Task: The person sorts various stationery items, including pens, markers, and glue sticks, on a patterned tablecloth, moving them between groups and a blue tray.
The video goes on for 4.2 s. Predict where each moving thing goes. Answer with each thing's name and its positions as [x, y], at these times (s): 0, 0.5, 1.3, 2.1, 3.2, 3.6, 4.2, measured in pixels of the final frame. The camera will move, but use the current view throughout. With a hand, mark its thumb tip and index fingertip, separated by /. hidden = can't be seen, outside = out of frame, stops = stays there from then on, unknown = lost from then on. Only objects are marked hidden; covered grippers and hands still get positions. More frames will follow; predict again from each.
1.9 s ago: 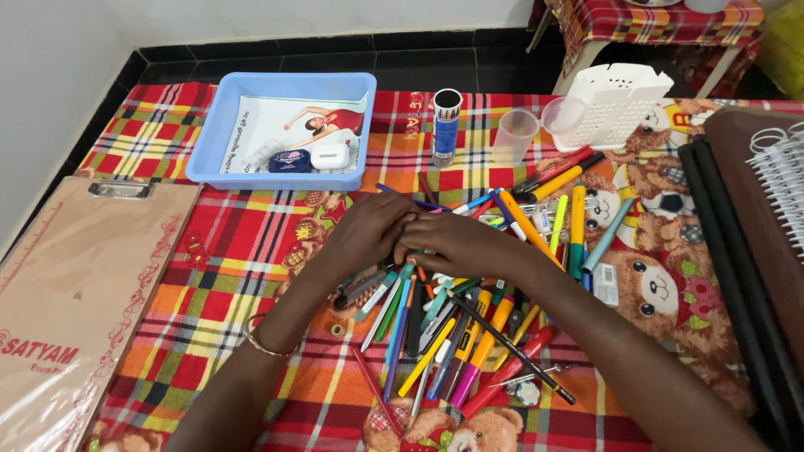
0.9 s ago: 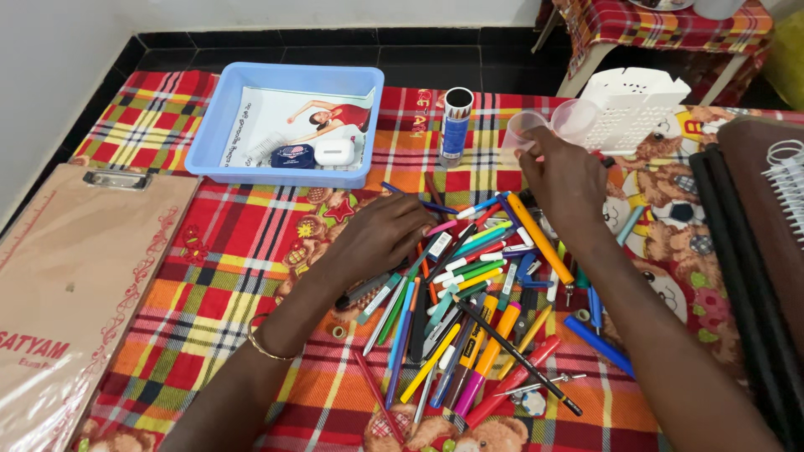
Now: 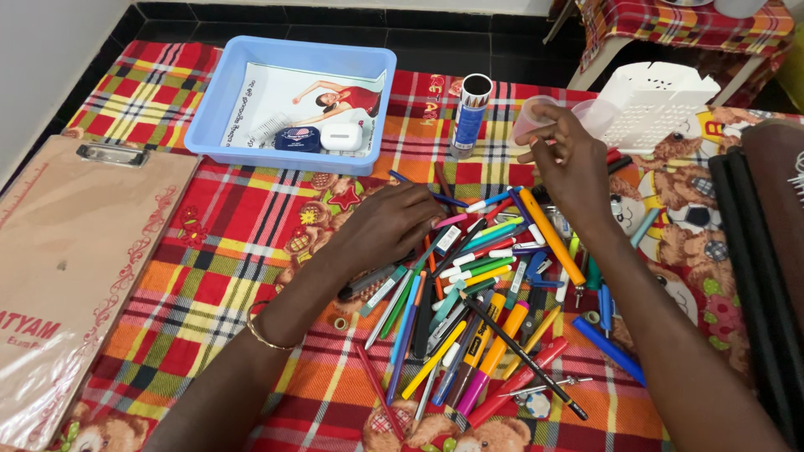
thick blue marker: [611, 352] [611, 352] [611, 352] [705, 431] [524, 246] [512, 221] [523, 214]
black pencil: [525, 359] [525, 359] [525, 359] [499, 322] [505, 316] stops
left hand: [434, 225]/[438, 215] [434, 225]/[440, 213] [438, 227]/[444, 216] [626, 386]/[645, 379] [471, 221]/[478, 206] [451, 208]/[456, 191] [451, 207]/[461, 196]
right hand: [536, 141]/[535, 108] [483, 223]/[466, 202] [500, 219]/[486, 211] [595, 159]/[566, 159] [534, 225]/[516, 217] [530, 248]/[529, 221] [562, 241]/[558, 221]

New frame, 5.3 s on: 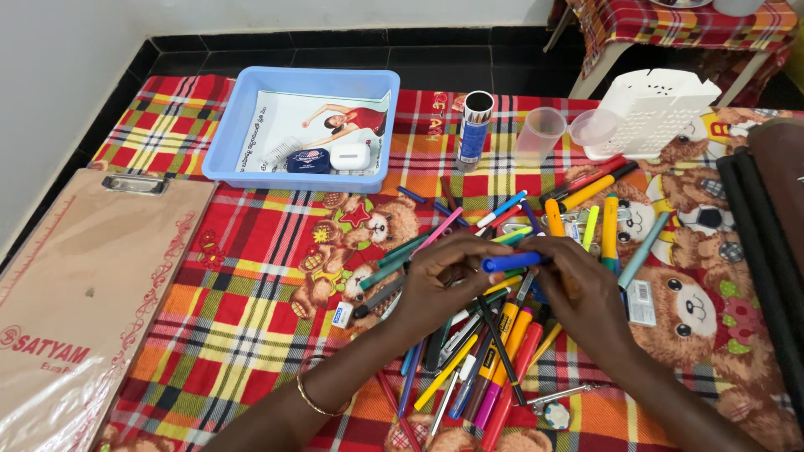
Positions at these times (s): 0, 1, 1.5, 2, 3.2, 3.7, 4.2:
thick blue marker: [513, 261] [533, 252] [550, 265] [560, 254] [525, 213] [527, 215] [542, 220]
red marker with dark cap: [587, 178] [587, 178] [587, 178] [587, 178] hidden [592, 245] hidden
yellow marker with black cap: [594, 187] [594, 187] [594, 187] [594, 187] hidden [591, 260] hidden
pale teal pen: [643, 250] [643, 250] [643, 250] [643, 250] hidden [673, 322] [699, 324]
small clear lead case: [641, 303] [641, 303] [641, 303] [641, 303] [641, 303] [645, 314] [647, 318]
left hand: [493, 279]/[503, 251] [481, 252]/[491, 231] [509, 289]/[516, 259] [519, 299]/[517, 275] [502, 269]/[499, 245] [500, 268]/[500, 244] [506, 273]/[507, 255]
right hand: [536, 270]/[526, 244] [568, 269]/[569, 245] [547, 274]/[548, 254] [555, 267]/[560, 237] [572, 192]/[577, 167] [598, 267]/[609, 250] [543, 219]/[532, 209]

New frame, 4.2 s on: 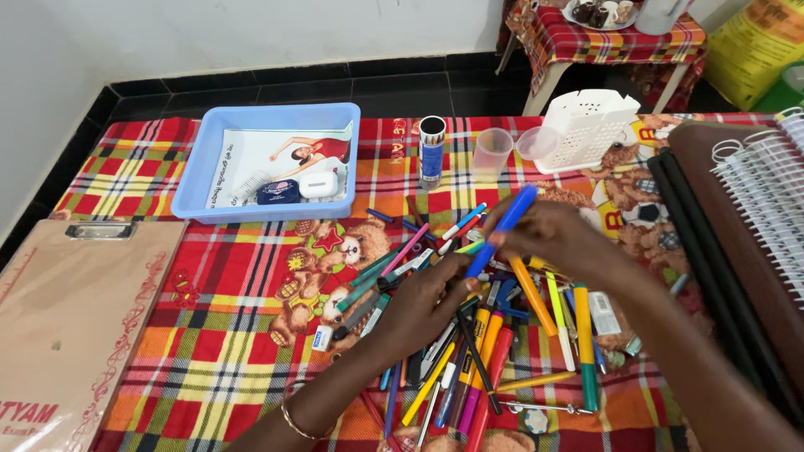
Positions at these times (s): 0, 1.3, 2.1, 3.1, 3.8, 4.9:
thick blue marker: [501, 231] [559, 133] [568, 142] stops
white perforated pen holder: [585, 131] [571, 167] [591, 166] stops
left hand: [473, 283]/[473, 266] [470, 281]/[477, 269] [468, 285]/[477, 273] [477, 314]/[479, 279] [465, 308]/[477, 282] [471, 308]/[482, 289]
right hand: [501, 230]/[492, 222] [582, 160]/[579, 140] [523, 207]/[520, 179] [491, 291]/[480, 260] [510, 296]/[481, 267] [607, 346]/[567, 286]

